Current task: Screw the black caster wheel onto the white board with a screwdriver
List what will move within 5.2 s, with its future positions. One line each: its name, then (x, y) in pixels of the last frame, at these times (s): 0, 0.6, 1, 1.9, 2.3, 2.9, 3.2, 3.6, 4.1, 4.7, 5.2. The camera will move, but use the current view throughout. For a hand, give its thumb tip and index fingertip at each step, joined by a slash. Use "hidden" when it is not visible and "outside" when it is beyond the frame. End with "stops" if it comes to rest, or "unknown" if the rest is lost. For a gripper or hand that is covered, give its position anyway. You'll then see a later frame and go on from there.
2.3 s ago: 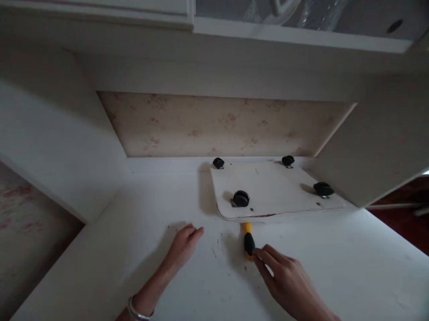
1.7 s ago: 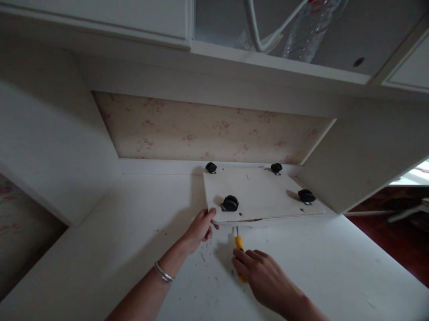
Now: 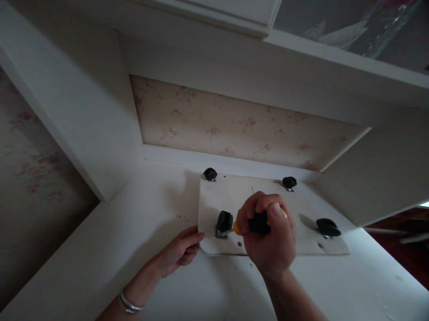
yellow and black screwdriver: (253, 224) (246, 218) (242, 214) (245, 209) (247, 208) (243, 206) (242, 207) (236, 203) (238, 204) (235, 207) (239, 203)
left hand: (205, 236)/(202, 238) (205, 235)/(204, 237) (205, 236)/(203, 238) (205, 235)/(201, 238) (205, 235)/(204, 238) (205, 236)/(207, 237) (205, 236)/(205, 239) (206, 236)/(204, 239) (206, 235)/(208, 237) (206, 235)/(206, 239) (206, 213)/(207, 213)
right hand: (269, 203)/(260, 215) (243, 195)/(245, 205) (234, 198)/(238, 191) (246, 206)/(252, 185) (246, 208)/(253, 190) (236, 211)/(250, 188) (244, 210)/(268, 185) (243, 211)/(254, 181) (236, 209)/(251, 181) (236, 212)/(252, 180) (240, 211)/(246, 181)

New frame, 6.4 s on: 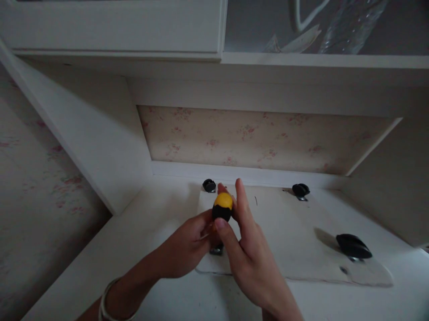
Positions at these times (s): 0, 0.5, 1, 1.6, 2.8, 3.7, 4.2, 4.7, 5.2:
yellow and black screwdriver: (221, 213) (218, 211) (214, 209) (218, 209) (220, 208) (219, 208) (213, 210) (215, 204) (214, 208)
left hand: (226, 234)/(233, 223) (222, 234)/(227, 225) (223, 230)/(219, 216) (224, 226)/(224, 222) unknown
right hand: (218, 222)/(236, 181) (214, 225)/(229, 186) (214, 216)/(221, 181) (213, 203)/(216, 197) (212, 206)/(221, 197) (215, 204)/(222, 196) (206, 208)/(209, 202) (208, 195)/(224, 193) (211, 203)/(210, 199)

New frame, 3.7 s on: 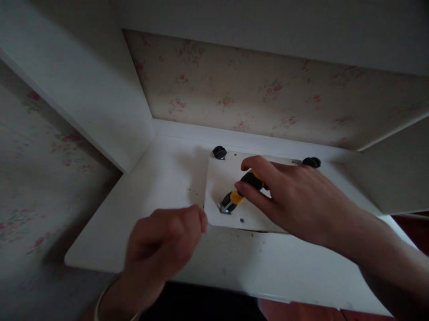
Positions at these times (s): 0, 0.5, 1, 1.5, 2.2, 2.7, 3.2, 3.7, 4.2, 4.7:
yellow and black screwdriver: (245, 185) (236, 186) (239, 181) (240, 185) (272, 199) (303, 229) (308, 226) (311, 217) (280, 207) (264, 198)
left hand: (191, 214)/(189, 238) (242, 204)/(237, 188) (244, 201)/(241, 191) (242, 199)/(249, 193) (217, 214)/(220, 213) (226, 226)/(231, 220) (211, 212)/(214, 214) (185, 191)/(186, 193) (179, 184)/(183, 186) (191, 187)/(195, 187)
right hand: (243, 182)/(248, 172) (234, 188)/(235, 180) (237, 174)/(252, 171) (241, 183)/(236, 176) (282, 204)/(275, 201) (317, 241)/(306, 216) (350, 224)/(346, 203) (377, 209)/(341, 205) (319, 193)/(292, 201) (276, 180)/(259, 192)

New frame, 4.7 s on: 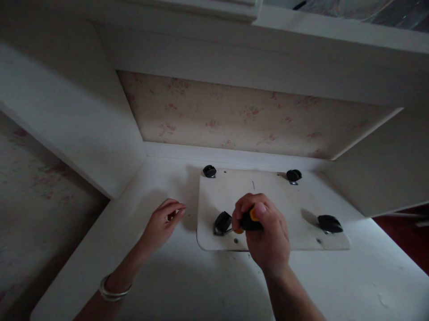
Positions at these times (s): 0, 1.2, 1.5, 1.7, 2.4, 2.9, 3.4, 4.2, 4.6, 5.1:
yellow and black screwdriver: (248, 221) (245, 217) (246, 215) (246, 215) (245, 214) (243, 213) (241, 214) (234, 210) (248, 219) (252, 219)
left hand: (183, 211)/(187, 210) (240, 232)/(240, 229) (243, 229)/(244, 224) (243, 231)/(246, 223) (243, 227)/(247, 224) (240, 228)/(246, 227) (246, 229)/(239, 218) (237, 224)/(240, 224) (247, 234)/(256, 228) (244, 232)/(249, 232)
right hand: (256, 203)/(244, 215) (255, 211)/(249, 197) (256, 212)/(249, 202) (257, 210)/(250, 201) (252, 208)/(249, 200) (245, 212)/(247, 189) (235, 214)/(246, 192) (244, 217)/(250, 188) (250, 228)/(257, 193) (252, 223)/(258, 185)

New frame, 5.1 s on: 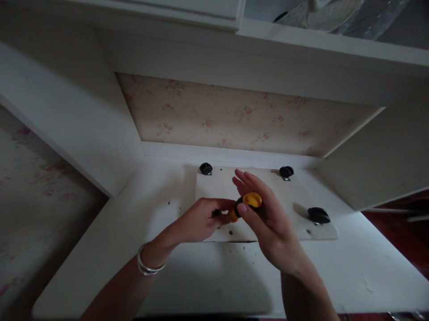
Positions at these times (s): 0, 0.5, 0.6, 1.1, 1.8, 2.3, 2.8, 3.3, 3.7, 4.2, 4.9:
yellow and black screwdriver: (242, 206) (240, 207) (241, 209) (239, 206) (244, 204) (241, 201) (238, 201) (244, 209) (238, 203) (242, 200) (263, 210)
left hand: (236, 219)/(240, 220) (236, 223)/(240, 224) (236, 222)/(238, 217) (242, 225)/(238, 213) (241, 221)/(239, 213) (242, 221)/(237, 206) (240, 214)/(242, 214) (242, 222)/(245, 221) (237, 219)/(239, 215) (239, 216)/(236, 205) (220, 229)/(221, 229)
right hand: (241, 209)/(245, 174) (241, 213)/(241, 180) (241, 210)/(244, 182) (245, 211)/(243, 185) (244, 205)/(248, 178) (245, 205)/(246, 183) (244, 206)/(237, 184) (240, 207)/(241, 183) (239, 206)/(238, 184) (237, 198)/(242, 179) (270, 213)/(273, 184)

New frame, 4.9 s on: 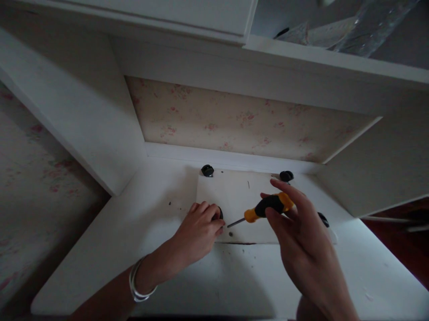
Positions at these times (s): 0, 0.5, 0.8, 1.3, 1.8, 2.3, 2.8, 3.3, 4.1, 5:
yellow and black screwdriver: (264, 209) (284, 217) (285, 215) (233, 211) (231, 201) (219, 200) (214, 196) (211, 198) (209, 197) (216, 192)
black caster wheel: (219, 213) (215, 212) (218, 215) (208, 216) (210, 215) (208, 219) (201, 224) (204, 222) stops
left hand: (221, 229)/(222, 229) (221, 227)/(221, 232) (217, 234)/(221, 237) (166, 209)/(168, 209) (171, 203)/(174, 205) (168, 206)/(174, 209) (169, 206)/(174, 207) (167, 202)/(171, 205) (191, 205)/(195, 199) (218, 208)/(219, 209)
right hand: (271, 212)/(274, 184) (294, 224)/(299, 194) (296, 222)/(311, 199) (239, 222)/(246, 201) (236, 210)/(242, 190) (221, 202)/(221, 185) (217, 198)/(215, 178) (214, 197)/(211, 178) (213, 199)/(209, 178) (213, 196)/(209, 176)

